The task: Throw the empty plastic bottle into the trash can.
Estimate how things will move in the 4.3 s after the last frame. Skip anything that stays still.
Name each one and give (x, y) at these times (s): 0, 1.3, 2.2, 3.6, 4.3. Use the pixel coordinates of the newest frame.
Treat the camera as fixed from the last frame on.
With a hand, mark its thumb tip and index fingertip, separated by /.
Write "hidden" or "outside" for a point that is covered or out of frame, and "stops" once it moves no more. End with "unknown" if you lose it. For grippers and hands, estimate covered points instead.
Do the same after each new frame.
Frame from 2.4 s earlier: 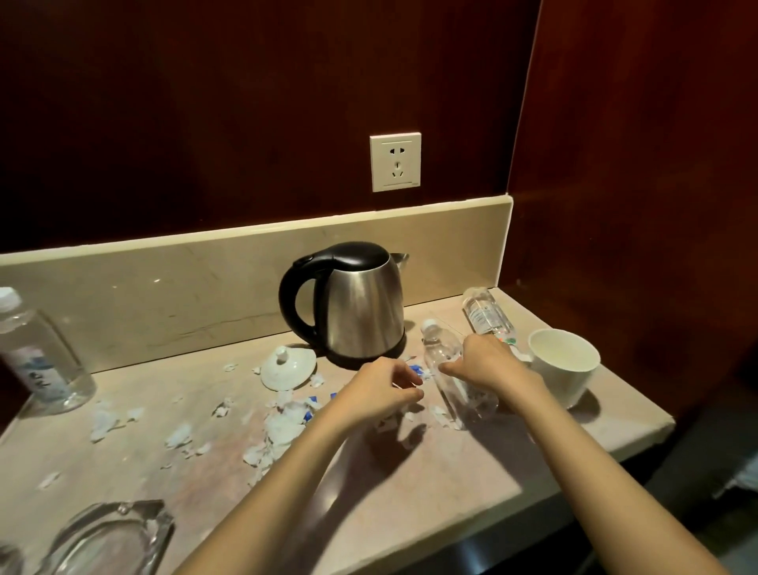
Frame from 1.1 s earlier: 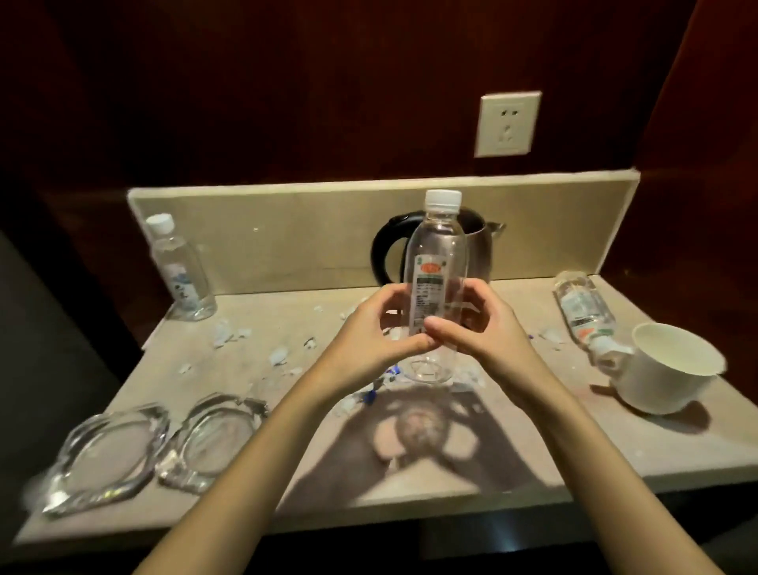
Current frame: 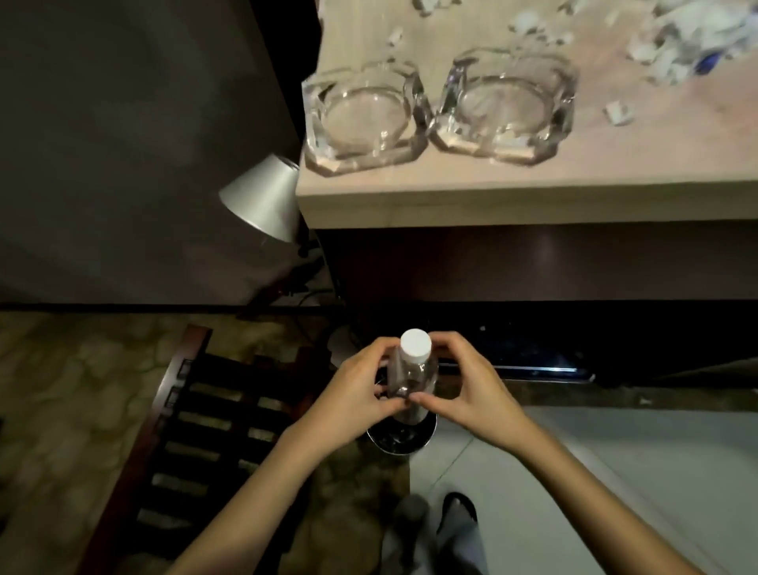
empty clear plastic bottle: (412, 377) (409, 423) hidden hidden hidden
left hand: (415, 399)/(409, 343) (420, 370)/(433, 339) outside outside outside
right hand: (408, 396)/(416, 339) (457, 374)/(454, 339) outside outside outside

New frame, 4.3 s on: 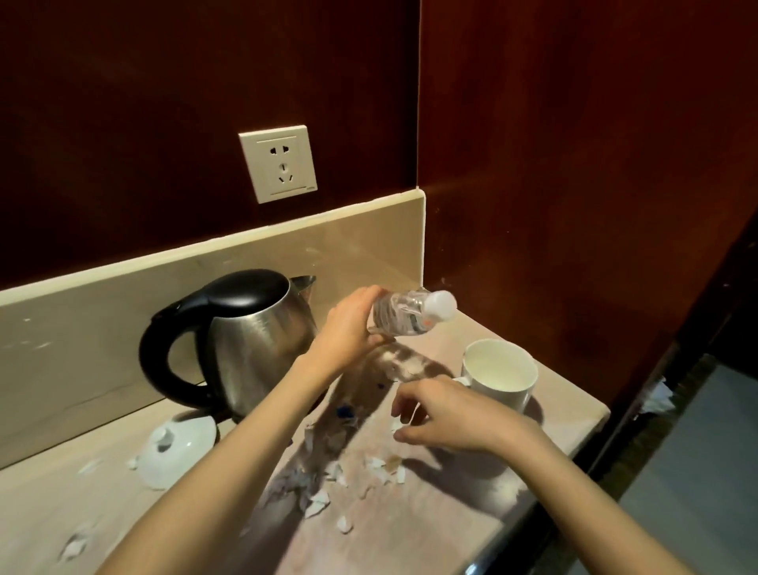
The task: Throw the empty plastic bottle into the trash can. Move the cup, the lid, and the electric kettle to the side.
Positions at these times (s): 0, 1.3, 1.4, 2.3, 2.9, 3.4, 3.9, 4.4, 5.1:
plastic bottle of water: (405, 313) (83, 451) (3, 468) outside stops
white ceramic cup: (499, 376) (499, 376) (499, 376) (499, 376) (499, 376) (499, 376) (499, 376) (496, 383) (351, 424)
left hand: (397, 337)/(390, 291) (140, 474)/(146, 431) (65, 489)/(70, 444) outside outside (189, 501)/(189, 483) (404, 435)/(396, 410) (448, 386)/(444, 378) (299, 462)/(305, 458)
right hand: (390, 429)/(389, 411) (130, 499)/(127, 438) (55, 517)/(58, 449) outside outside (184, 503)/(188, 476) (403, 432)/(396, 402) (486, 411)/(502, 328) (338, 477)/(345, 371)

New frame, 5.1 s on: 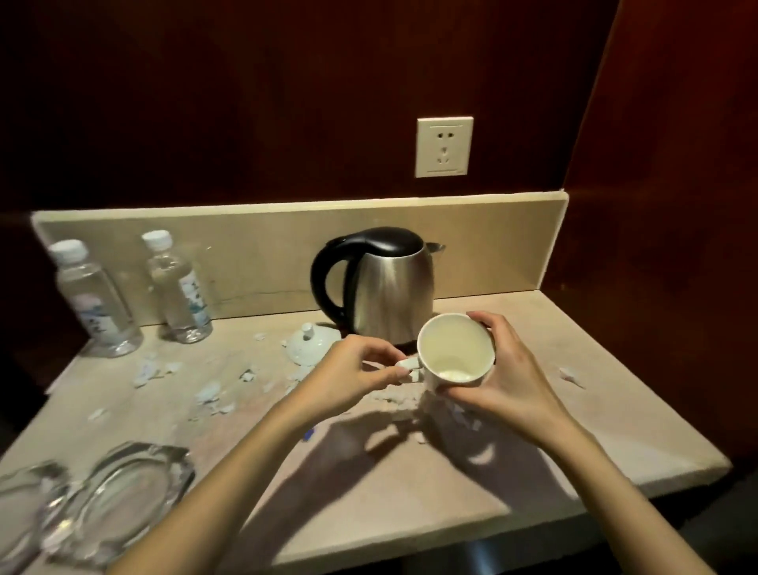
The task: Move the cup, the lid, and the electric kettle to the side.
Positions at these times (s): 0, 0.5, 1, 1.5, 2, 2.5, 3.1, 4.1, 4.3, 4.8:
white ceramic cup: (455, 354) (224, 341) (79, 357) stops
white ceramic cup lid: (313, 343) (313, 343) (313, 343) (313, 343) (313, 343) (313, 343) (304, 336) (68, 407) (38, 429) (52, 435)
left hand: (408, 368)/(413, 368) (174, 356)/(181, 359) (10, 377)/(20, 374) (3, 385)/(18, 382) (49, 356)/(43, 340) (305, 329)/(297, 313) (305, 322)/(305, 315) (61, 388)/(67, 368) (30, 412)/(37, 394) (46, 415)/(52, 401)
right hand: (434, 390)/(461, 314) (205, 373)/(232, 298) (63, 379)/(92, 313) (60, 377)/(84, 312) (218, 335)/(216, 314) (324, 323)/(319, 314) (344, 338)/(339, 330) (210, 377)/(202, 374) (175, 386)/(171, 382) (119, 402)/(118, 396)

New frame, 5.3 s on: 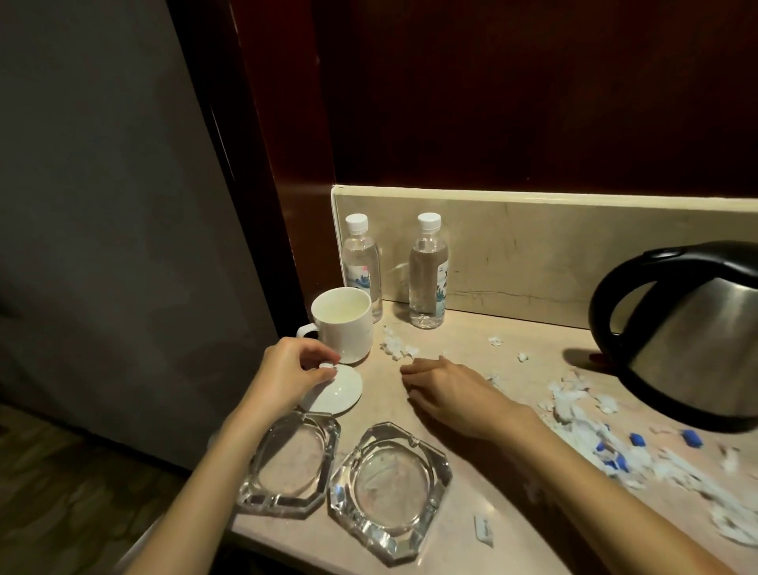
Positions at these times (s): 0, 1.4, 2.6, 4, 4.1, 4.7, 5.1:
steel electric kettle: (694, 336) (694, 336) (694, 336) outside outside outside outside
left hand: (337, 371)/(342, 357) (455, 385)/(450, 348) (588, 360)/(584, 328) outside outside outside (660, 333)/(654, 322)
right hand: (408, 387)/(404, 386) (494, 346)/(499, 325) outside/(732, 413) outside outside outside outside

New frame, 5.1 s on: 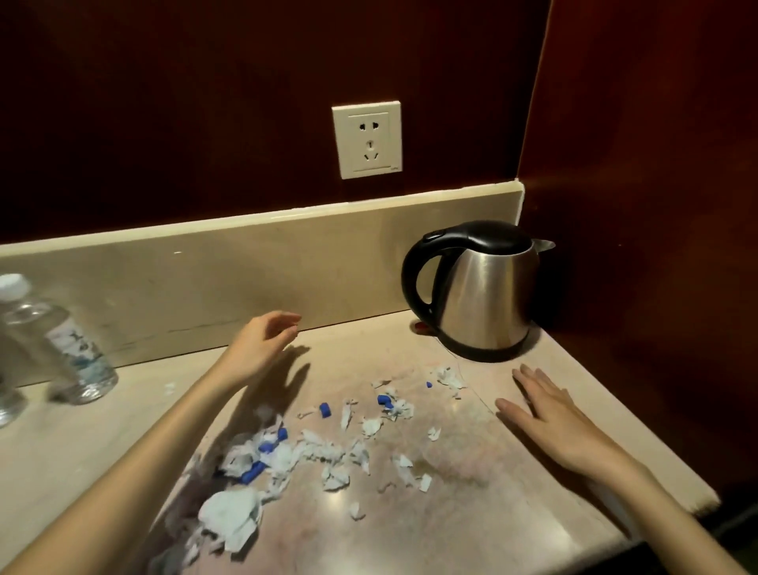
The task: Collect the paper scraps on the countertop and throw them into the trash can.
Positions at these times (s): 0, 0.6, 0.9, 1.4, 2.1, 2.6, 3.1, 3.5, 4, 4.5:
white and blue paper scraps: (267, 468) (277, 476) (267, 484) (266, 476) (249, 482) (260, 471) (252, 483) (262, 474) (263, 451) (251, 447)
left hand: (298, 328)/(301, 318) (289, 390)/(282, 363) (277, 407)/(282, 377) (205, 392)/(186, 367) (158, 467)/(121, 443) (216, 454)/(200, 426) (203, 467)/(204, 434) (216, 547)/(220, 426) (260, 463)/(265, 422) (250, 467)/(259, 433)
right hand: (496, 398)/(510, 361) (355, 408)/(371, 365) (283, 438)/(296, 390) (278, 420)/(277, 389) (250, 416)/(248, 393) (259, 410)/(246, 394) (290, 411)/(288, 379) (365, 489)/(335, 396) (276, 464)/(269, 417) (248, 470)/(265, 414)

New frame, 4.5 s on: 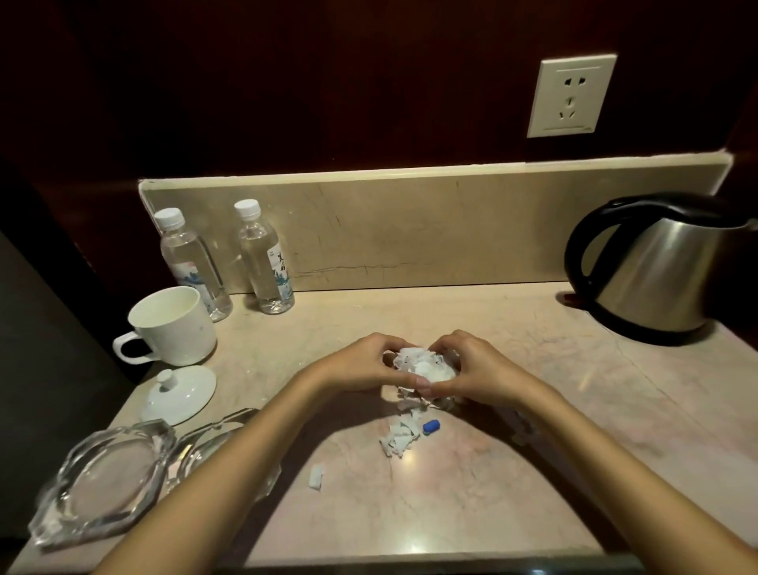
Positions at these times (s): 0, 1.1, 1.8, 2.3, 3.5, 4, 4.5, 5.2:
white and blue paper scraps: (422, 371) (403, 343) (325, 403) outside outside outside outside outside
left hand: (425, 386)/(425, 362) (400, 336)/(402, 333) (326, 389)/(326, 383) outside/(190, 553) outside outside outside outside
right hand: (419, 389)/(426, 348) (401, 353)/(416, 319) (330, 405)/(344, 357) outside/(209, 511) outside outside outside outside

